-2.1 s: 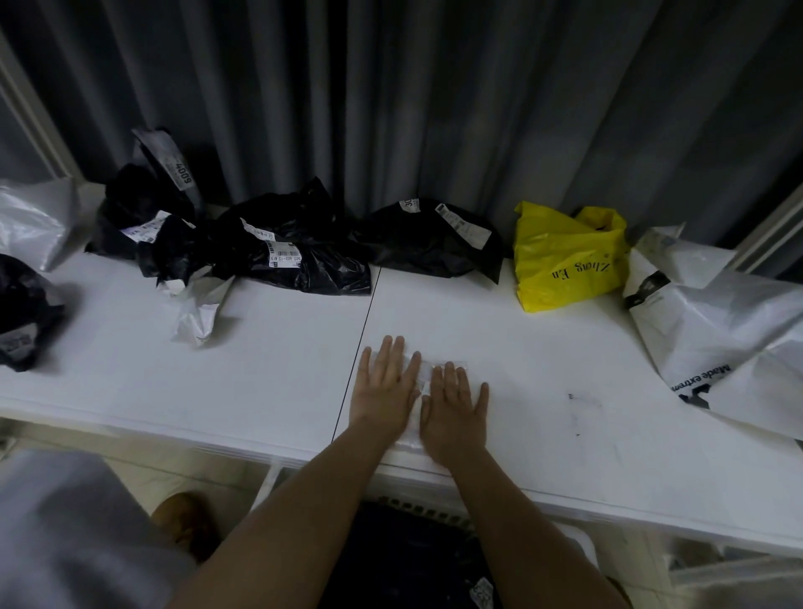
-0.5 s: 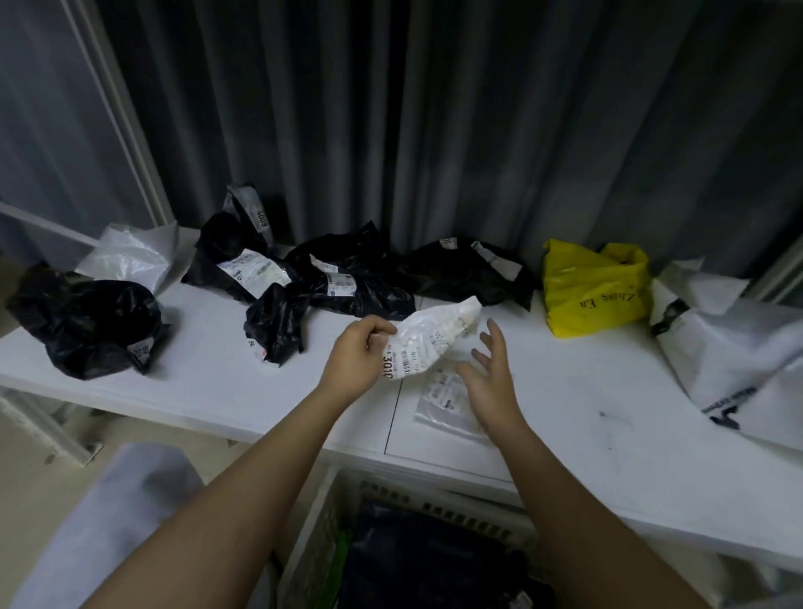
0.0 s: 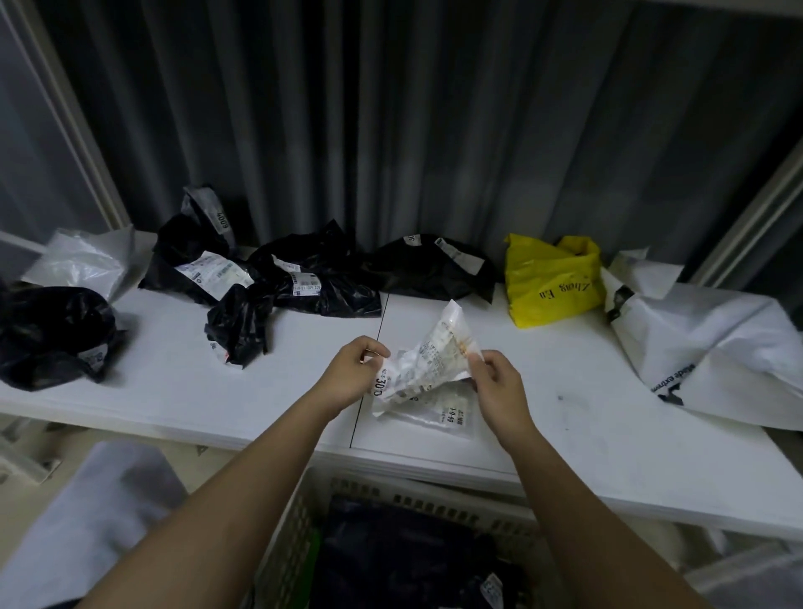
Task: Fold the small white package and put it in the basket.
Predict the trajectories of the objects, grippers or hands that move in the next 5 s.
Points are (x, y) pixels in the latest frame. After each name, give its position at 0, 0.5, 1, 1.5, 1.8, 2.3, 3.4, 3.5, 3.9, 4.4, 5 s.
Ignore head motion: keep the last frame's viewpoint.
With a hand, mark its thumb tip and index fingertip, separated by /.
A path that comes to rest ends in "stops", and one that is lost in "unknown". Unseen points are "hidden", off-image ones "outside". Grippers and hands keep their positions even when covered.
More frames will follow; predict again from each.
translucent flat plastic package: (433, 406) (433, 406) (433, 406) (433, 406) (433, 406) (433, 406) (434, 394) (434, 398) (427, 435) outside (362, 598)
small white package: (424, 364) (421, 383) (436, 393) (426, 390) (426, 392) (426, 392) (435, 382) (434, 385) (428, 421) outside outside
left hand: (374, 356)/(387, 356) (364, 347)/(372, 345) (429, 386)/(424, 369) (427, 393)/(422, 363) (423, 397)/(420, 364) (425, 399)/(421, 368) (396, 374)/(391, 376) (395, 383)/(391, 378) (394, 421)/(385, 413) (344, 607)/(329, 559) (306, 399)/(308, 394)
right hand: (473, 355)/(466, 365) (474, 393)/(467, 409) (477, 396)/(487, 384) (430, 394)/(431, 365) (430, 402)/(432, 384) (432, 397)/(433, 394) (460, 394)/(491, 374) (453, 399)/(485, 372) (465, 431)/(495, 389) outside/(457, 550) (340, 415)/(339, 393)

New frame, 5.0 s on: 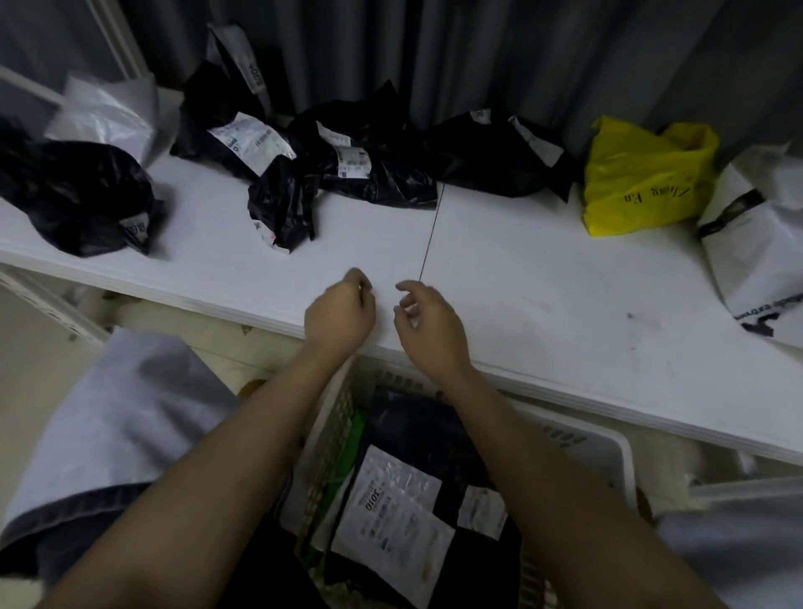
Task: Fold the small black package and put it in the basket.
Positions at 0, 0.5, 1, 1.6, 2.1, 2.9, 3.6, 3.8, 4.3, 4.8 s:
small black package with red-marked label: (282, 205) (286, 198) (416, 210) (547, 268) (549, 273) (534, 276) (497, 281) (491, 292) (494, 293) (507, 292)
left hand: (361, 287)/(362, 283) (304, 221)/(272, 189) (388, 223)/(394, 209) (503, 185)/(513, 209) (484, 208)/(506, 227) (463, 237)/(454, 238) (422, 268)/(425, 277) (422, 276)/(410, 267) (425, 227)/(425, 249) (453, 270)/(439, 292)
right hand: (397, 307)/(396, 284) (364, 234)/(358, 220) (456, 229)/(485, 189) (592, 222)/(608, 256) (600, 246)/(589, 255) (596, 276)/(595, 289) (553, 311)/(561, 290) (544, 317)/(554, 294) (559, 320)/(565, 302) (564, 316)/(572, 304)

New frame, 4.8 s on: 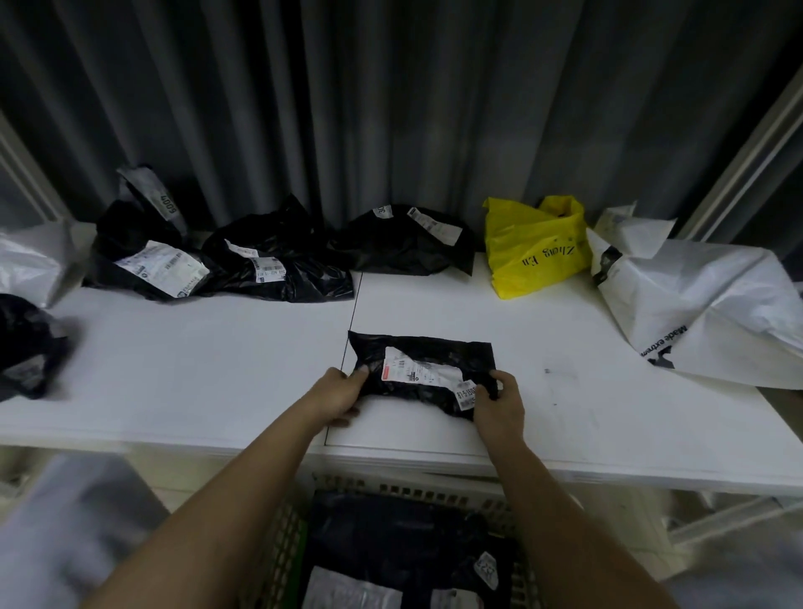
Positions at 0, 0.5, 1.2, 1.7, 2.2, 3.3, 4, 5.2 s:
small black package with red-marked label: (423, 373) (420, 382) (419, 389) (429, 390) (428, 413) (401, 390) (410, 402) (403, 410)
left hand: (365, 362)/(358, 385) (345, 388)/(326, 380) (406, 377)/(402, 348) (383, 358)/(353, 340) (380, 368)/(394, 344) (388, 288)/(390, 274) (398, 409)/(397, 376) (396, 386)/(390, 351)
right hand: (481, 387)/(488, 373) (479, 398)/(487, 380) (410, 374)/(408, 350) (418, 377)/(426, 349) (431, 332)/(447, 297) (486, 361)/(475, 350) (428, 389)/(428, 362) (405, 386)/(415, 378)

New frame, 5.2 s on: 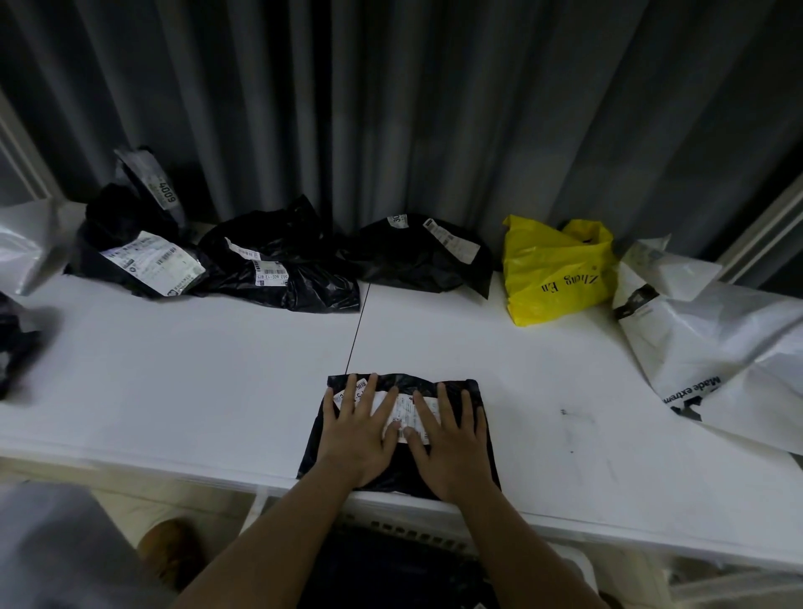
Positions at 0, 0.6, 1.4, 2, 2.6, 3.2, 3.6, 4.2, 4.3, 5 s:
small black package with red-marked label: (401, 434) (401, 436) (404, 435) (375, 607) outside stops
black package with purple-marked label: (134, 247) (134, 247) (134, 247) (134, 247) (134, 247) (134, 247) (134, 247) (119, 248) (114, 246) (333, 341)
left hand: (402, 421)/(396, 378) (401, 420)/(383, 376) (326, 415)/(317, 392) (314, 546)/(313, 515) (300, 598)/(306, 576) (239, 368)/(244, 352) (178, 299)/(163, 260) (184, 270)/(197, 258) (171, 271)/(186, 255) (353, 254)/(358, 245)
right hand: (410, 419)/(421, 407) (406, 424)/(423, 394) (473, 437)/(496, 405) outside/(432, 604) outside (292, 381)/(294, 378) (245, 311)/(250, 313) (220, 304)/(218, 308) (228, 308)/(221, 307) (362, 320)/(370, 306)

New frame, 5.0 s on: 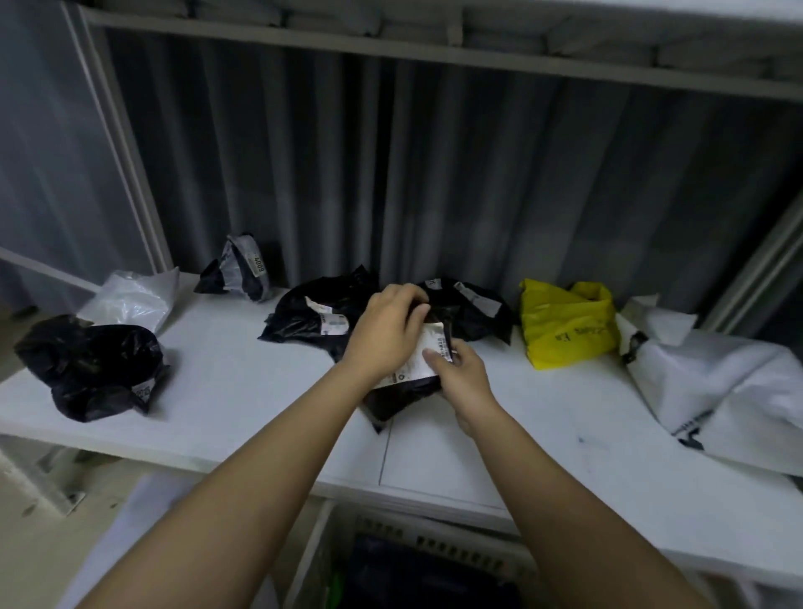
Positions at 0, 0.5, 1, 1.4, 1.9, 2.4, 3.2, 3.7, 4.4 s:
black package with purple-marked label: (401, 367) (493, 384) (483, 411) (478, 429) (475, 433) (469, 434) (464, 446) (465, 443) (462, 457)
left hand: (424, 303)/(426, 298) (425, 351)/(412, 369) (419, 378)/(415, 394) (426, 404)/(400, 393) (464, 403)/(449, 392) (466, 410)/(464, 395) (468, 436)/(460, 406) (460, 434)/(451, 405) (419, 489)/(426, 440)
right hand: (425, 350)/(429, 341) (555, 392)/(542, 378) (549, 414)/(549, 423) (544, 423)/(559, 415) (472, 404)/(480, 392) (476, 408)/(472, 401) (469, 434)/(470, 442) (507, 461)/(500, 438) (513, 504)/(516, 501)

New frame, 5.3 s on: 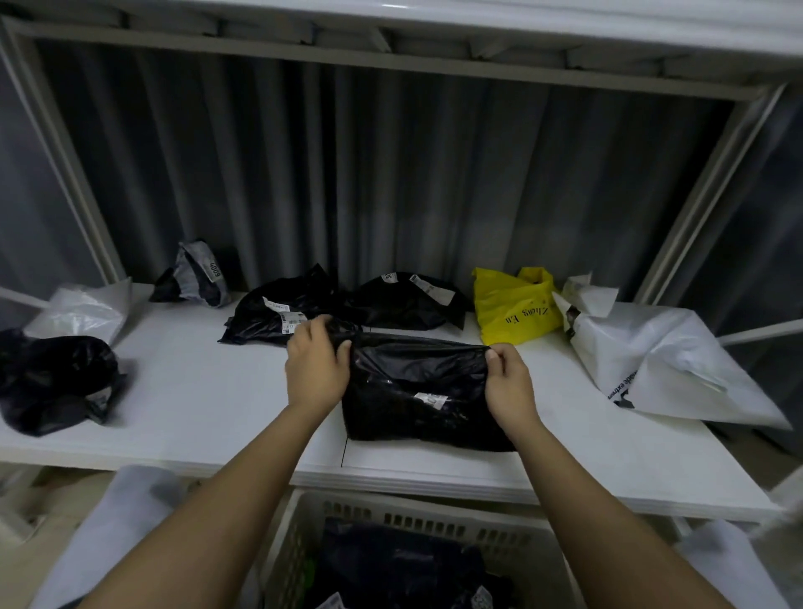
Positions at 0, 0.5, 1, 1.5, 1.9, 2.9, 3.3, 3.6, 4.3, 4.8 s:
black package with purple-marked label: (422, 390) (416, 397) (425, 364) (419, 367) (423, 376) (424, 368) (444, 324) (437, 404) (434, 408) (433, 415)
left hand: (345, 343)/(328, 324) (437, 386)/(422, 368) (401, 330)/(397, 339) (384, 325)/(383, 339) (399, 329)/(388, 344) (393, 329)/(385, 344) (365, 349)/(360, 346) (356, 371)/(351, 354) (434, 386)/(429, 367) (426, 399)/(423, 375)
right hand: (491, 350)/(483, 360) (470, 334)/(461, 342) (482, 337)/(536, 318) (470, 359)/(461, 357) (480, 357)/(465, 358) (462, 362)/(458, 355) (467, 368)/(462, 359) (429, 437)/(430, 434) (433, 399)/(440, 381) (429, 411)/(436, 389)

